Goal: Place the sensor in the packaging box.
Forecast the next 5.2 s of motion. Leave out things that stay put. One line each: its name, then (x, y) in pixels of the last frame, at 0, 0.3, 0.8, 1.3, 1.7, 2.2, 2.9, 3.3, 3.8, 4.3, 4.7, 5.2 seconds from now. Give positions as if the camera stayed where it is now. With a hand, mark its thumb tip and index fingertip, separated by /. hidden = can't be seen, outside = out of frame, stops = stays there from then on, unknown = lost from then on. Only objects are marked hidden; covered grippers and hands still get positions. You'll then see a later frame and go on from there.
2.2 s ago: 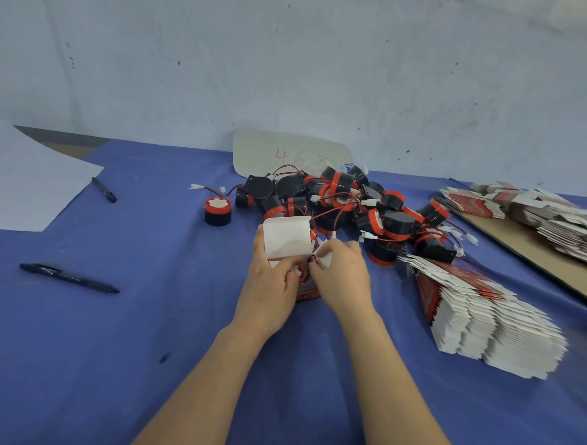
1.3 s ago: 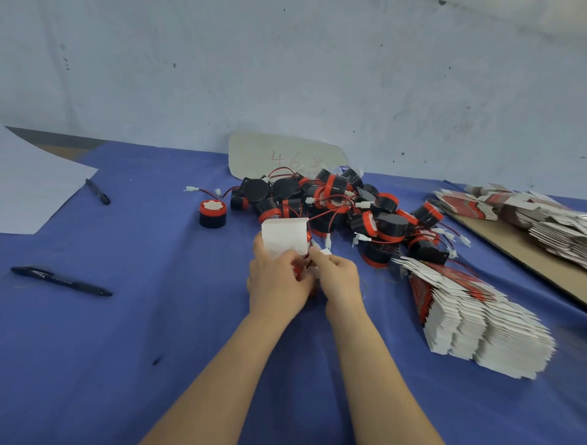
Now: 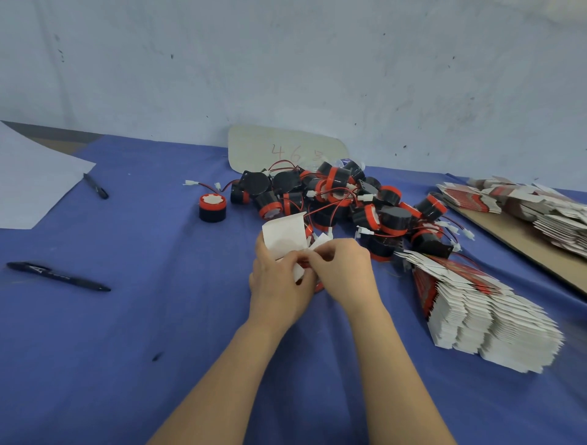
red and white packaging box: (294, 260) (298, 260) (299, 258) (298, 258) (292, 254) (280, 260) (282, 257) (279, 253) (280, 264) (282, 273) (280, 280) (278, 276)
left hand: (311, 264)/(310, 254) (314, 265)/(308, 259) (317, 268)/(314, 265) (311, 268)/(314, 259) (302, 262)/(294, 258) (266, 259)/(281, 251) (275, 267)/(289, 254) (284, 261)/(292, 257) (276, 249)/(277, 231) (255, 264)/(272, 242) (258, 266)/(280, 260) (271, 263)/(282, 249)
right hand: (311, 254)/(306, 265) (327, 256)/(320, 246) (331, 259)/(316, 257) (322, 262)/(306, 267) (315, 261)/(296, 257) (283, 260)/(284, 246) (295, 262)/(290, 236) (295, 266)/(287, 245) (287, 264)/(280, 252) (291, 263)/(297, 218) (284, 278)/(277, 252) (281, 265)/(276, 249)

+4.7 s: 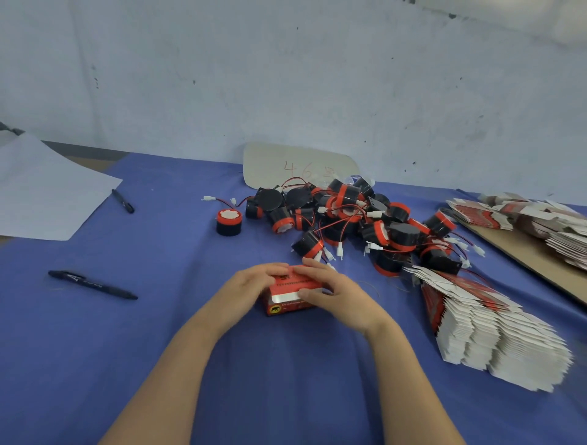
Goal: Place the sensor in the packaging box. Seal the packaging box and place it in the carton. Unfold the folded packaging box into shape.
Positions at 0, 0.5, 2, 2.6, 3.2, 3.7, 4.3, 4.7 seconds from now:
red and white packaging box: (293, 292) (291, 288) (286, 284) (465, 234) hidden hidden hidden hidden
red and white packaging box: (461, 286) (461, 286) (461, 286) (461, 286) (461, 286) (472, 288) (512, 227) (323, 225)
left hand: (272, 278)/(293, 272) (285, 276)/(294, 263) (287, 280)/(287, 262) (437, 214)/(429, 189) outside (436, 281)/(417, 286) (464, 227)/(441, 209) (294, 218)/(296, 194)
right hand: (297, 290)/(290, 265) (293, 278)/(289, 262) (301, 275)/(293, 261) (500, 236)/(512, 209) outside (504, 291)/(526, 305) (536, 258)/(573, 238) (361, 207)/(392, 187)

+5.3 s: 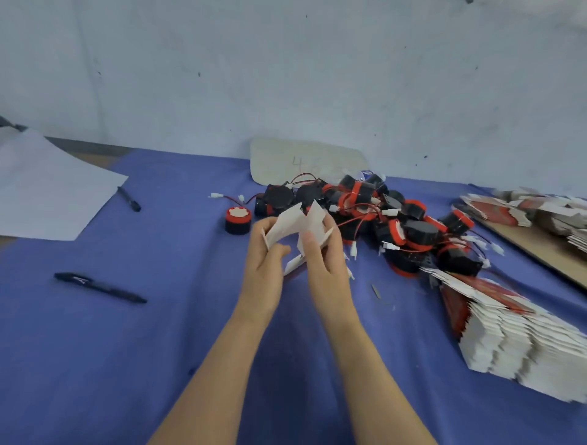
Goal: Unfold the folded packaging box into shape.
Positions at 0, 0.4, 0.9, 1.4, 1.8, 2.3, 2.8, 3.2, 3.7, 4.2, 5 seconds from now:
red and white packaging box: (296, 239) (308, 258) (316, 262) (318, 259) (299, 252) (295, 258) (284, 271) (291, 276) (278, 261) (284, 246) (300, 257)
left hand: (282, 245)/(290, 223) (290, 228)/(302, 222) (308, 232)/(306, 222) (307, 243)/(304, 221) (276, 258)/(279, 223) (278, 251)/(283, 221) (243, 232)/(272, 238) (252, 230)/(286, 240) (225, 226)/(264, 226) (253, 226)/(284, 231) (301, 286)/(287, 253)
right hand: (304, 232)/(312, 206) (318, 257)/(312, 230) (329, 269)/(324, 238) (328, 271)/(327, 245) (312, 249)/(316, 220) (307, 263)/(299, 235) (282, 268)/(280, 248) (287, 265)/(279, 253) (313, 232)/(294, 249) (312, 264)/(301, 232) (290, 256)/(296, 296)

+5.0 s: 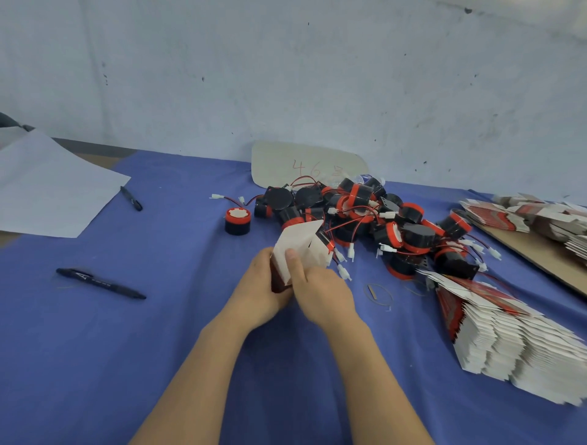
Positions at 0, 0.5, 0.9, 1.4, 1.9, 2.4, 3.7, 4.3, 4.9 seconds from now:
red and white packaging box: (298, 257) (305, 262) (304, 266) (292, 272) (303, 279) (290, 280) (297, 279) (300, 292) (288, 309)
left hand: (298, 286)/(285, 253) (291, 268)/(286, 266) (291, 250)/(292, 258) (276, 266)/(287, 251) (292, 252)/(298, 242) (280, 250)/(286, 242) (250, 232)/(279, 248) (281, 256)/(284, 240) (277, 251)/(281, 268)
right hand: (288, 256)/(294, 295) (324, 241)/(312, 244) (326, 246)/(315, 259) (306, 274)/(298, 250) (311, 264)/(307, 253) (306, 271)/(298, 246) (307, 246)/(302, 268) (320, 256)/(318, 240) (302, 265)/(293, 261)

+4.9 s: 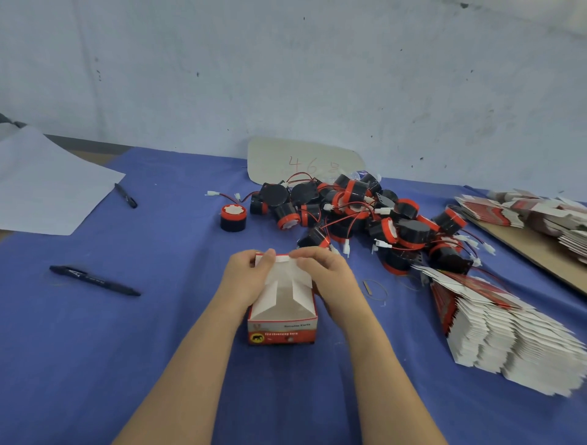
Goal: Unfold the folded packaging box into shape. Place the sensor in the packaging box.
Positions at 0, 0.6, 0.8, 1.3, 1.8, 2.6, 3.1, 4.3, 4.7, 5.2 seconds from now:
red and white packaging box: (283, 305) (294, 297) (307, 297) (306, 302) (308, 302) (276, 269) (259, 258) (260, 263) (268, 256) (283, 260)
black and red wired sensor: (315, 240) (315, 240) (315, 240) (315, 240) (315, 240) (315, 240) (312, 235) (266, 259) (258, 261) (271, 258)
left hand: (272, 247)/(276, 263) (292, 245)/(288, 248) (318, 276)/(290, 232) (272, 269)/(297, 260) (313, 318)/(295, 295) (283, 291)/(258, 264) (259, 274)/(198, 223) (256, 243)/(235, 202) (284, 273)/(288, 253) (293, 276)/(291, 246)
right hand: (297, 260)/(288, 257) (322, 250)/(311, 246) (335, 238)/(327, 268) (341, 247)/(332, 279) (354, 248)/(346, 258) (307, 266)/(307, 284) (308, 245)/(322, 214) (271, 247)/(276, 264) (333, 230)/(333, 223) (298, 251)/(298, 259)

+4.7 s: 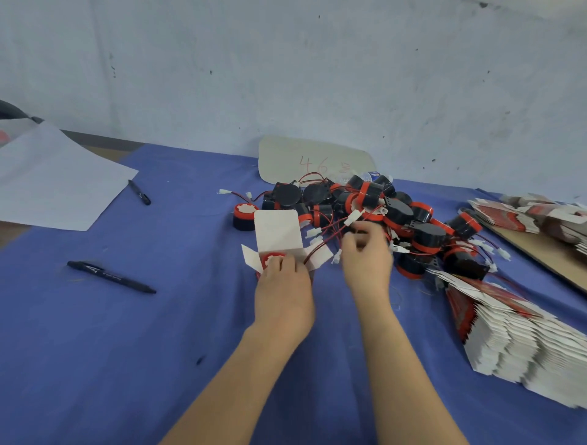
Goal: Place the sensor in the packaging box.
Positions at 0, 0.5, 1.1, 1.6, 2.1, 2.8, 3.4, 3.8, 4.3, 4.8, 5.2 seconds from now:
red and white packaging box: (283, 257) (297, 262) (299, 261) (302, 260) (295, 259) (297, 255) (303, 258) stops
black and red wired sensor: (274, 262) (288, 260) (290, 260) (292, 259) (292, 263) (287, 258) (294, 262) (292, 261) (300, 261) stops
left hand: (298, 275)/(302, 254) (307, 278)/(306, 248) (313, 274)/(317, 261) (317, 271)/(327, 268) (326, 281)/(328, 262) (316, 278)/(318, 250) (325, 279)/(328, 264) (325, 283)/(323, 262) (321, 274)/(330, 258) (325, 276)/(328, 261) (328, 279)/(321, 257)
right hand: (348, 233)/(348, 226) (313, 253)/(313, 261) (318, 261)/(329, 273) (341, 245)/(343, 255) (314, 246)/(306, 249) (320, 264)/(316, 253) (346, 261)/(338, 269) (321, 256)/(317, 251) (335, 261)/(333, 247) (327, 258)/(320, 259) (326, 255)/(321, 257)

